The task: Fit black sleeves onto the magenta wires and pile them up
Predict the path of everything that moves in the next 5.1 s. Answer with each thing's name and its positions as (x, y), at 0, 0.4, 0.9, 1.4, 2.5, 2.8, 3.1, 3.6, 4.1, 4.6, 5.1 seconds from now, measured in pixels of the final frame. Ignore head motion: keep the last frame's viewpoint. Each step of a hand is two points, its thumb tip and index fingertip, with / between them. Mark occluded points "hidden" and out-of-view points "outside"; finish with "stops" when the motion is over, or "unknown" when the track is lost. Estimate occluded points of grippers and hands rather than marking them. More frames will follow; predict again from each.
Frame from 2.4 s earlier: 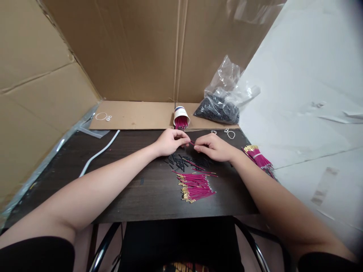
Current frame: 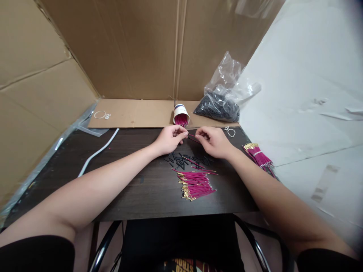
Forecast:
magenta wire with gold terminal: (195, 162) (195, 162) (195, 162) (189, 160) (197, 140) (197, 136) (196, 136) stops
left hand: (188, 134)/(187, 135) (185, 135)/(184, 135) (187, 152)/(189, 151) (185, 151)/(186, 152) (191, 138)/(189, 140) (187, 134)/(188, 133) (189, 134)/(187, 134) (189, 134)/(187, 134) (189, 134)/(187, 134) (190, 136)/(188, 135) (190, 136)/(188, 136)
right hand: (196, 137)/(197, 139) (198, 136)/(199, 138) (199, 139)/(200, 141) (192, 163)/(197, 165) (200, 143)/(201, 145) (200, 137)/(202, 139) (199, 137)/(200, 140) (198, 139)/(199, 140) (198, 137)/(200, 140) (196, 136)/(198, 140) (195, 136)/(196, 141)

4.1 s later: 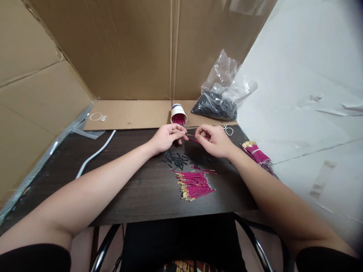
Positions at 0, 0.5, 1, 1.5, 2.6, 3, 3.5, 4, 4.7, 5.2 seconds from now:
left hand: (186, 134)/(185, 134) (188, 136)/(186, 135) (188, 136)/(186, 136) (186, 135)/(185, 131) (188, 156)/(186, 156) (188, 155)/(184, 155) (188, 144)/(185, 147) (188, 140)/(187, 141) (188, 142)/(189, 143) (188, 142)/(190, 143)
right hand: (196, 137)/(198, 140) (193, 136)/(195, 139) (193, 136)/(194, 141) (193, 136)/(194, 140) (197, 156)/(201, 157) (202, 168)/(203, 170) (205, 169)/(207, 171) (199, 156)/(200, 156) (191, 181)/(196, 179) (194, 171)/(197, 173)

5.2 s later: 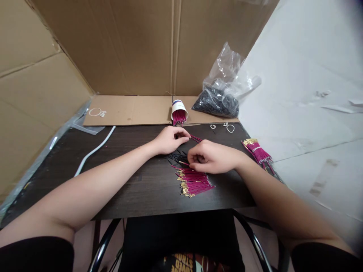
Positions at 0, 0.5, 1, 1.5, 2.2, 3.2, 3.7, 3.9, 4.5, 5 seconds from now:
magenta wire with gold terminal: (187, 164) (194, 134) (195, 133) (193, 134) (195, 135) (194, 133) (194, 134) (194, 133) (194, 134) (194, 131)
left hand: (188, 139)/(190, 139) (188, 135)/(188, 134) (188, 136)/(188, 135) (189, 136)/(188, 137) (188, 137)/(187, 138) (189, 136)/(189, 136) (188, 136)/(189, 136) (188, 136)/(189, 136) (189, 136)/(189, 136) (181, 138)/(185, 128)
right hand: (194, 167)/(197, 169) (197, 134)/(196, 134) (198, 133)/(197, 133) (196, 133)/(195, 134) (199, 135)/(201, 138) (197, 133)/(199, 137) (197, 133)/(198, 138) (197, 133)/(199, 138) (197, 133)/(198, 138) (198, 131)/(199, 135)

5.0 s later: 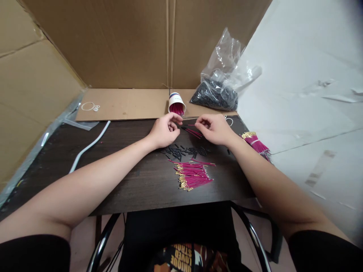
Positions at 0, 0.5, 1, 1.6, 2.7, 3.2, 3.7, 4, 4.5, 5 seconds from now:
magenta wire with gold terminal: hidden hidden hidden hidden (193, 162) (194, 160) (191, 153) (192, 144) (191, 127) (193, 120)
left hand: (178, 132)/(182, 122) (179, 134)/(182, 133) (182, 141)/(184, 141) (180, 146)/(184, 145) (186, 140)/(183, 142) (181, 124)/(179, 125) (181, 125)/(184, 125) (182, 126)/(183, 126) (183, 128)/(185, 128) (183, 128)/(185, 128)
right hand: (196, 125)/(197, 129) (197, 130)/(198, 132) (193, 132)/(193, 133) (191, 129)/(190, 129) (200, 161)/(200, 165) (200, 159)/(200, 161) (198, 155)/(199, 158) (196, 147)/(195, 147) (193, 126)/(193, 126) (198, 119)/(197, 120)

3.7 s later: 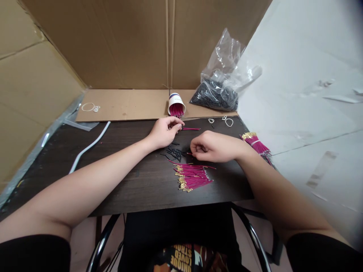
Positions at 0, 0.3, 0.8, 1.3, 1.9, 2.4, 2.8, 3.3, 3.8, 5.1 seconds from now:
magenta wire with gold terminal: (191, 154) (192, 145) (191, 127) (193, 121) (193, 122) (193, 121) (192, 123) (191, 124) (191, 125) (190, 128)
right hand: (198, 156)/(198, 158) (196, 148)/(195, 148) (193, 127)/(192, 127) (198, 120)/(197, 121) (198, 119)/(197, 120) (198, 119)/(196, 120) (195, 122)/(194, 124) (195, 123)/(195, 125) (194, 124)/(194, 126) (192, 128)/(193, 129)

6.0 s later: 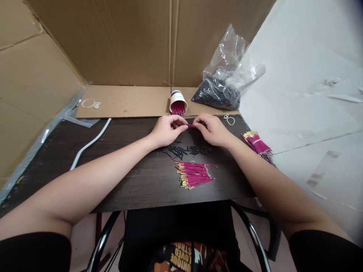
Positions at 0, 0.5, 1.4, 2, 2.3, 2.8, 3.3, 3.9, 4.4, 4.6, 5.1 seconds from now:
magenta wire with gold terminal: hidden hidden hidden hidden hidden hidden (190, 161) (191, 141) (194, 124) (196, 120) (198, 116)
left hand: (188, 128)/(187, 126) (188, 127)/(187, 126) (180, 125)/(180, 123) (178, 141)/(179, 139) (180, 143)/(181, 142) (186, 148)/(190, 149) (186, 145)/(186, 147) (187, 132)/(186, 131) (187, 129)/(190, 129) stops
right hand: (195, 124)/(195, 128) (194, 124)/(195, 127) (191, 130)/(191, 131) (194, 127)/(195, 126) (196, 144)/(199, 143) (193, 167)/(196, 163) (195, 161)/(195, 164) (196, 145)/(196, 145) (196, 124)/(193, 122) (195, 121)/(196, 121) (197, 115)/(199, 116)

